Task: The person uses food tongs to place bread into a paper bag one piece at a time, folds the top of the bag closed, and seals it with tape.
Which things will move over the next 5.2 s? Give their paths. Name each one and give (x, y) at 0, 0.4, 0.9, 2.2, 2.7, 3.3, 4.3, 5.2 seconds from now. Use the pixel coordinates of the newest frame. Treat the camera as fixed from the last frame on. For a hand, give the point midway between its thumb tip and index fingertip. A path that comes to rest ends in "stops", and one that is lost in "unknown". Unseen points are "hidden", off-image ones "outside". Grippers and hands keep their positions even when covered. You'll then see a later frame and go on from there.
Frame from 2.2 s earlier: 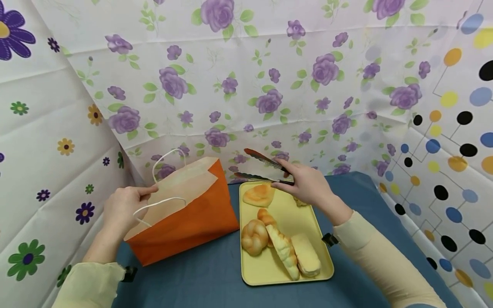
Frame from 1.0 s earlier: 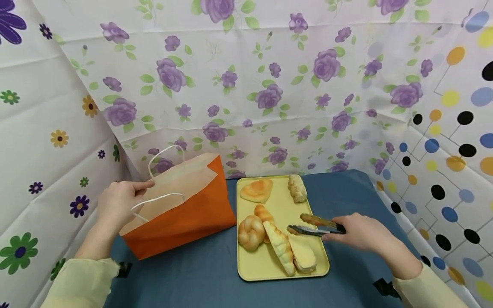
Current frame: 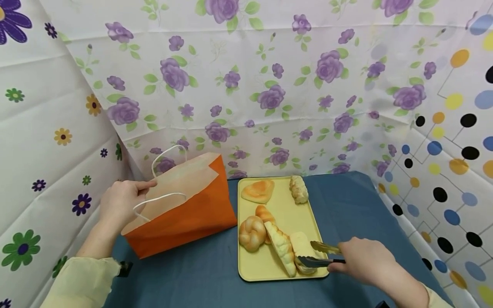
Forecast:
metal food tongs: (324, 257) (321, 258) (325, 255) (325, 247) (325, 237) (316, 218) (309, 212) (296, 201)
pale rectangular bread: (303, 251) (303, 251) (307, 251) (308, 243) (305, 233) (290, 211) (280, 204) (269, 196)
right hand: (328, 265) (327, 267) (329, 263) (329, 256) (328, 246) (319, 221) (312, 214) (302, 203)

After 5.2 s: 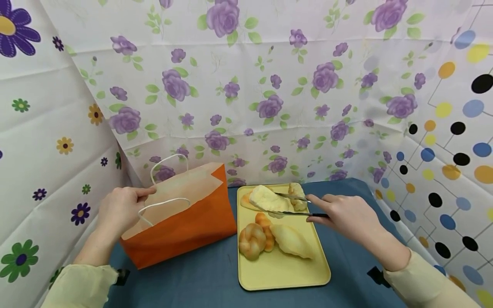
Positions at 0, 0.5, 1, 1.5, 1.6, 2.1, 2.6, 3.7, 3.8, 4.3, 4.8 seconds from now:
metal food tongs: (296, 207) (283, 196) (274, 188) (264, 180) (260, 179) (243, 172) (233, 177) (225, 195) (225, 195) (225, 193) (224, 191)
pale rectangular bread: (269, 202) (253, 190) (242, 183) (230, 177) (226, 175) (207, 172) (196, 180) (197, 202) (197, 204) hidden hidden
right hand: (302, 209) (291, 198) (281, 191) (271, 183) (268, 181) (251, 172) (238, 175) (233, 191) (233, 190) stops

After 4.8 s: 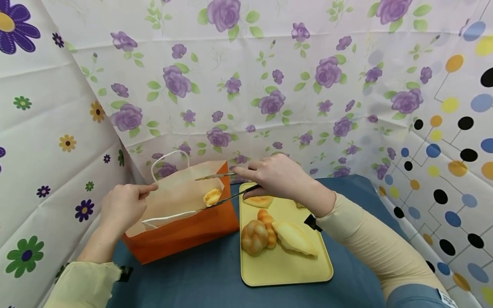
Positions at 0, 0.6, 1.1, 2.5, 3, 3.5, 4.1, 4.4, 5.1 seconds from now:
metal food tongs: (226, 188) (230, 183) (234, 181) (259, 184) (270, 182) (284, 182) (297, 184) (307, 189) (314, 210)
right hand: (236, 184) (238, 181) (243, 180) (265, 183) (275, 183) (286, 183) (300, 186) (308, 191) (317, 211)

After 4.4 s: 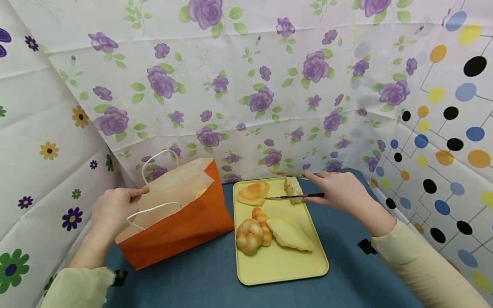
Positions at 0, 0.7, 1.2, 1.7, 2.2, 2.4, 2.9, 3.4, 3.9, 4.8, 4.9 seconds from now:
metal food tongs: (298, 186) (307, 206) (312, 213) (315, 222) (313, 230) (311, 232) stops
right hand: (299, 188) (309, 208) (314, 214) (315, 222) (314, 231) (312, 233) stops

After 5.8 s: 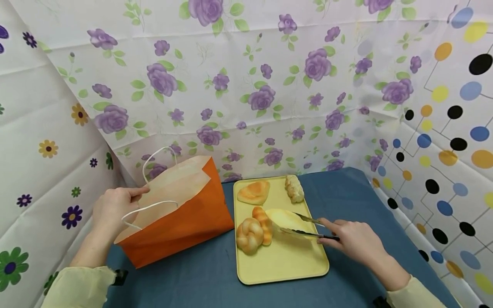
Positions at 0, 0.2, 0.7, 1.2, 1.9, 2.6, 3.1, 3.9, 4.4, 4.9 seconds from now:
metal food tongs: (313, 228) (313, 226) (310, 218) (301, 204) (284, 187) (247, 173) (225, 169) (211, 179) (204, 178) (207, 185)
long pale croissant: (290, 223) (290, 220) (286, 212) (275, 199) (255, 180) (212, 170) (189, 170) (180, 184) (173, 185) (176, 194)
right hand: (313, 231) (313, 228) (311, 220) (303, 207) (286, 189) (250, 175) (230, 171) (218, 179) (212, 178) (213, 184)

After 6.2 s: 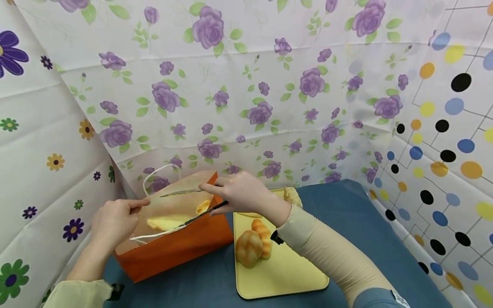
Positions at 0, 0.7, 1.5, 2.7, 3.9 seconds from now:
metal food tongs: (197, 204) (197, 204) (217, 189) (278, 185) (307, 200)
right hand: (204, 201) (204, 201) (224, 189) (279, 187) (308, 203)

